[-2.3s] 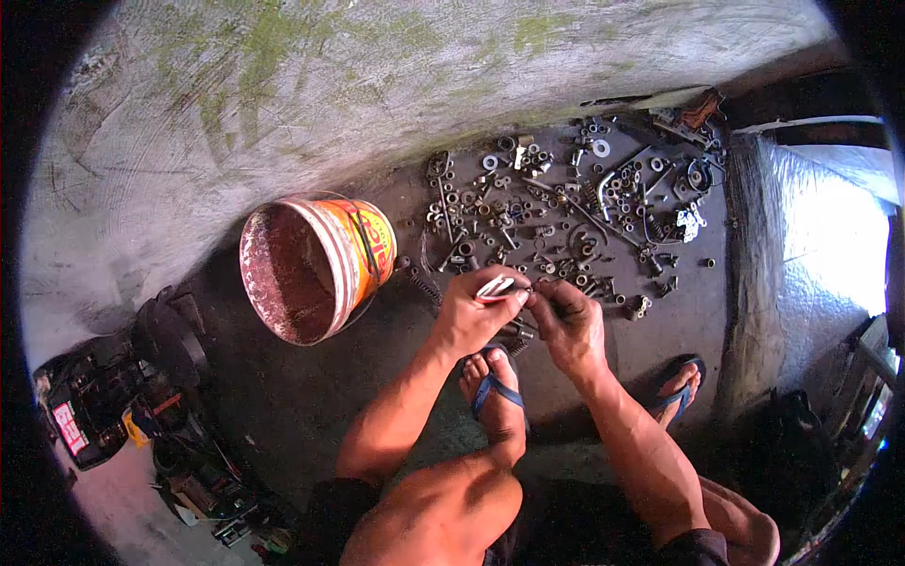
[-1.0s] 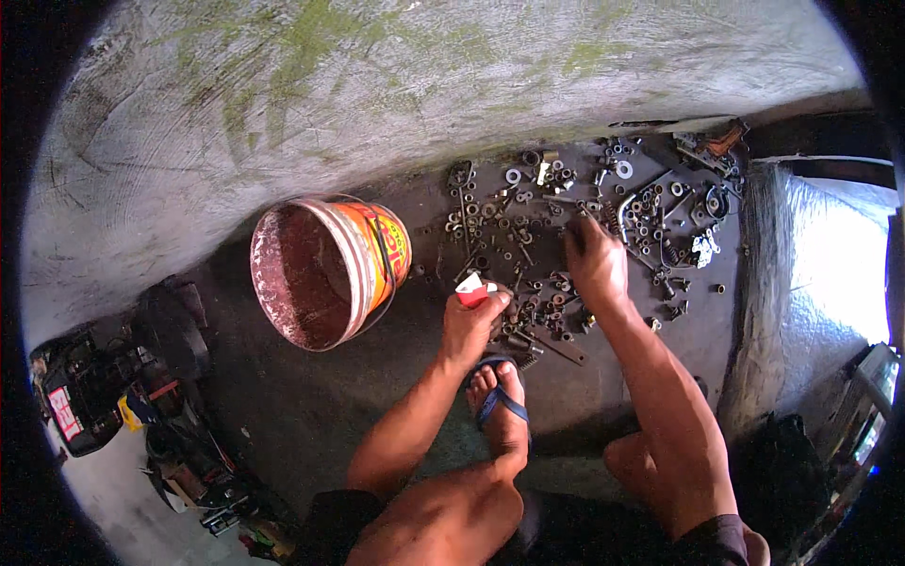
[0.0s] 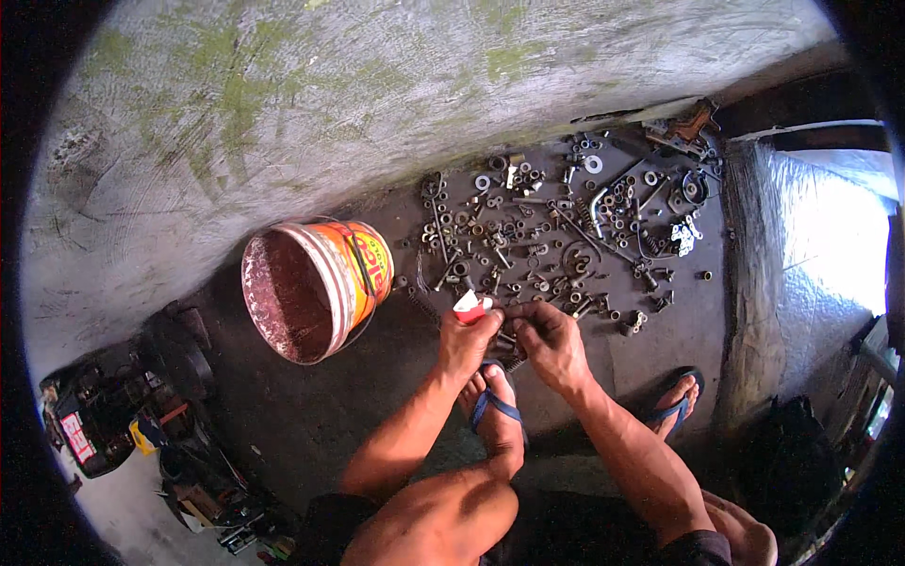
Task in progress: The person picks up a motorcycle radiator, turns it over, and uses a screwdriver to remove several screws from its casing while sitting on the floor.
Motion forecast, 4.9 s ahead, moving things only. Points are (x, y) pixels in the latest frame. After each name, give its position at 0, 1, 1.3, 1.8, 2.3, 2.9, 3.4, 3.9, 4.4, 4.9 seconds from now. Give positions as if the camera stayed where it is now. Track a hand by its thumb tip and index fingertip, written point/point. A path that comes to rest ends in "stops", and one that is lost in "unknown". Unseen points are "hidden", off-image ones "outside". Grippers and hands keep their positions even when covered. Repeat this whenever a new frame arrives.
small red and white packet: (471, 307) (468, 301) (464, 300) (449, 302) hidden hidden hidden hidden hidden hidden
right hand: (518, 327)/(511, 315) (512, 326)/(514, 310) (509, 328)/(509, 313) (537, 336)/(524, 309) unknown

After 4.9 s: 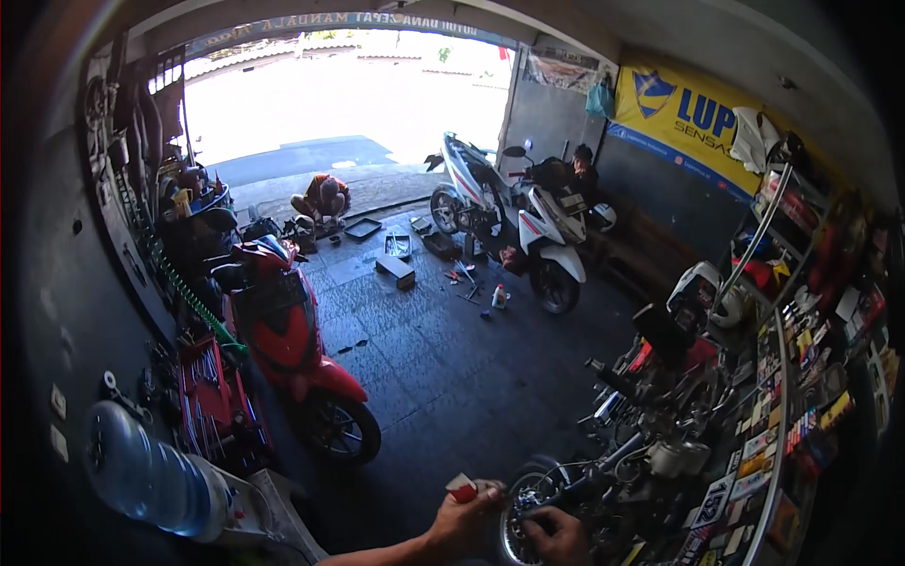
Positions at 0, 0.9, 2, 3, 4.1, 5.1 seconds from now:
small red and white packet: (461, 490) (454, 276) (352, 179) (291, 160) (237, 155) hidden
small metal bolt: hidden hidden (324, 175) (257, 167) hidden hidden
left hand: (495, 489)/(501, 489) (446, 241)/(448, 242) (321, 176)/(322, 176) (255, 167)/(255, 167) (236, 178)/(237, 179) (255, 180)/(256, 182)
right hand: (525, 520)/(526, 517) (459, 273)/(461, 281) (352, 177)/(354, 180) (291, 158)/(292, 160) (236, 153)/(237, 156) (200, 200)/(201, 202)

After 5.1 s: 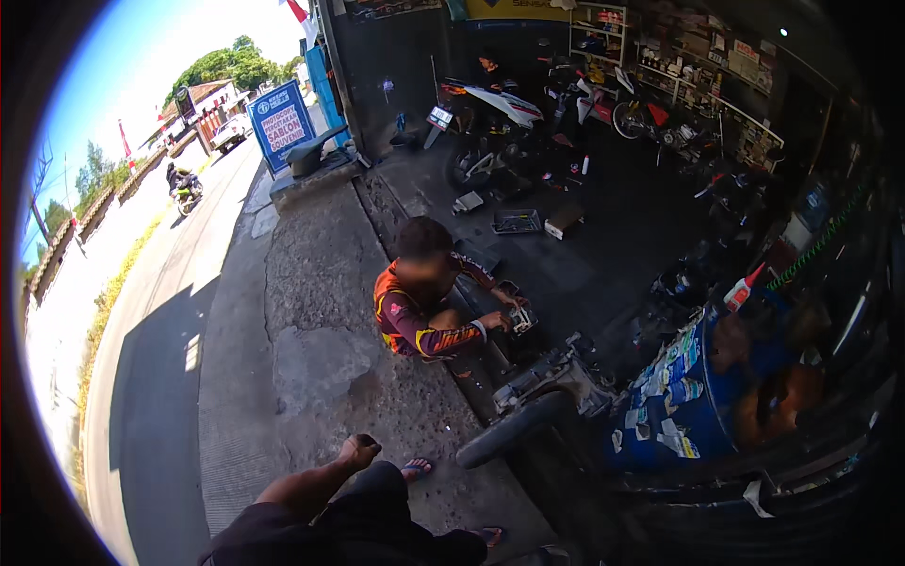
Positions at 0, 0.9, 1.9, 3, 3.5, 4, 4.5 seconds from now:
left hand: (379, 449)/(376, 450) (242, 403)/(244, 406) (280, 292)/(281, 295) (394, 190)/(394, 191) (486, 160)/(485, 162) (481, 164)/(480, 167) (515, 148)/(512, 152)
right hand: (603, 555)/(602, 549) (351, 391)/(350, 385) (356, 252)/(355, 253) (435, 240)/(435, 242) (454, 237)/(454, 237) (646, 248)/(644, 244) (612, 206)/(614, 206)

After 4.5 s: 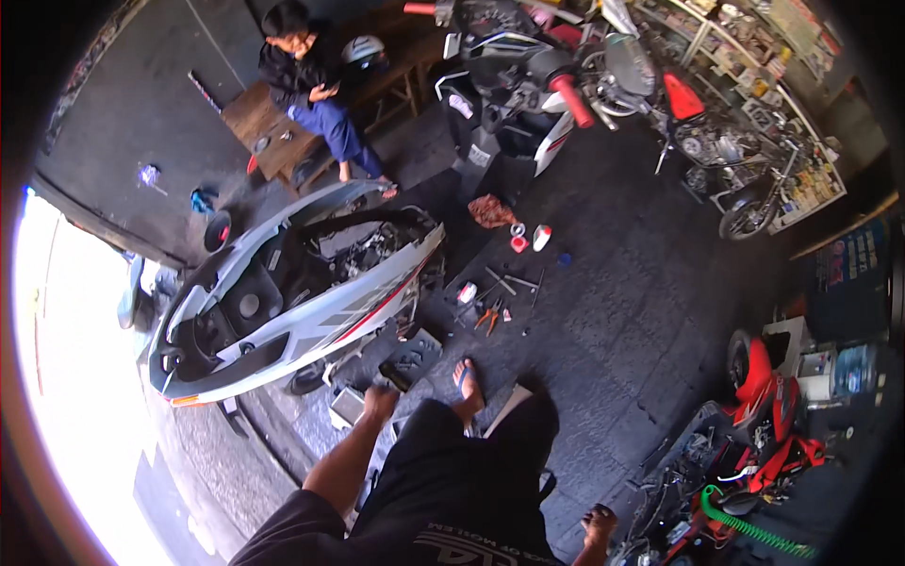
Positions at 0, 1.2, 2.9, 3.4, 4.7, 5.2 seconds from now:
silver motorcycle radiator: (348, 408) (348, 408) (348, 408) (348, 408) (357, 416) (413, 430)
left hand: (396, 394)/(393, 399) (466, 402)/(468, 405) (468, 364)/(467, 365) (380, 414)/(385, 415) (356, 433)/(351, 427) (409, 448)/(406, 439)
right hand: (591, 511)/(594, 510) (610, 293)/(607, 292) (488, 354)/(486, 351) (490, 354)/(488, 350) (484, 352)/(484, 351) (434, 340)/(434, 339)

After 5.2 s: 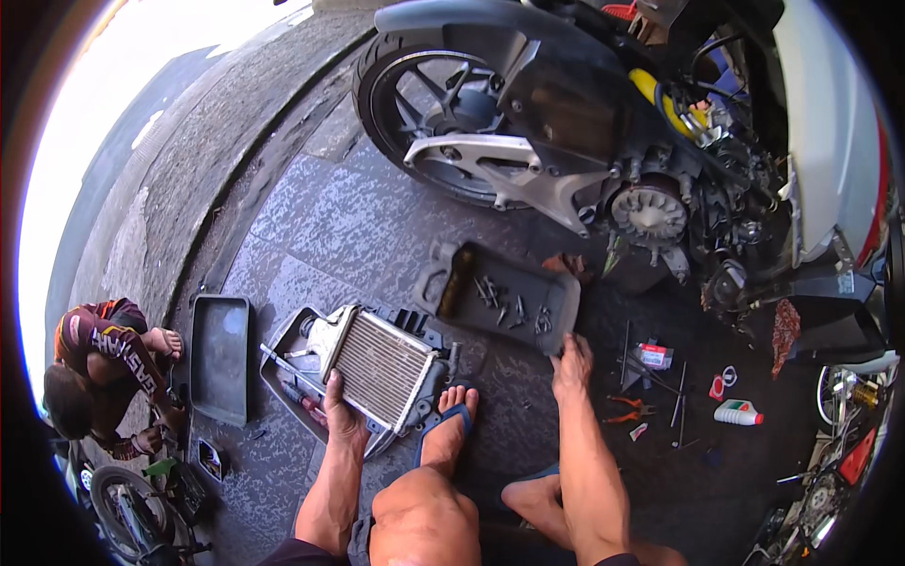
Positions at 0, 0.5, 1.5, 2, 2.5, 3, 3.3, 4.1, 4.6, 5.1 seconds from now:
silver motorcycle radiator: (379, 368) (478, 375) (502, 402) (521, 395) (521, 385) (527, 380) (527, 379) (525, 385) stops
black cut jerrycan tray with bolts: (502, 296) (466, 266) stops
left hand: (335, 372)/(351, 354) (434, 370)/(446, 360) (464, 393)/(470, 383) (484, 397)/(469, 392) (481, 369)/(488, 377) (491, 364)/(501, 369) (491, 363)/(504, 370) (488, 379)/(494, 377) (487, 383)/(489, 378) (496, 383)/(494, 372)
right hand: (568, 333)/(564, 330) (544, 405)/(543, 404) (576, 404)/(579, 401) (548, 452)/(546, 445) (551, 443)/(553, 434) (559, 436)/(561, 428) (558, 434)/(564, 422) (560, 436)/(564, 427) (569, 442)/(572, 435) (562, 439)/(565, 435)

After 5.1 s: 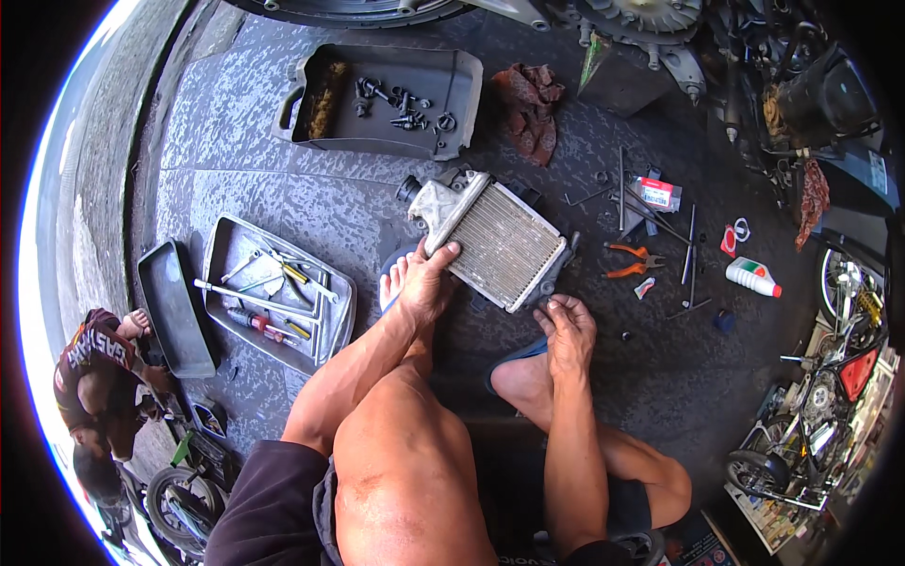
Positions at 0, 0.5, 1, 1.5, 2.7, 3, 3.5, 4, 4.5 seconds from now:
red-handled screwdriver: (257, 324) (257, 324) (257, 324) (257, 324) (257, 324) (257, 324) (257, 324) (267, 326) (332, 308)
left hand: (452, 242)/(452, 227) (455, 245)/(452, 227) (458, 246)/(447, 226) (458, 245)/(451, 226) (464, 246)/(461, 239) (466, 244)/(464, 237) (375, 285)/(373, 279) (263, 320)/(263, 307) (341, 317)/(333, 297)
right hand: (552, 304)/(555, 298) (551, 304)/(555, 298) (550, 302)/(553, 294) (555, 305)/(556, 294) (570, 300)/(571, 287) (572, 297)/(574, 282) (576, 294)/(577, 281) (564, 298)/(566, 284) (555, 296)/(555, 284)

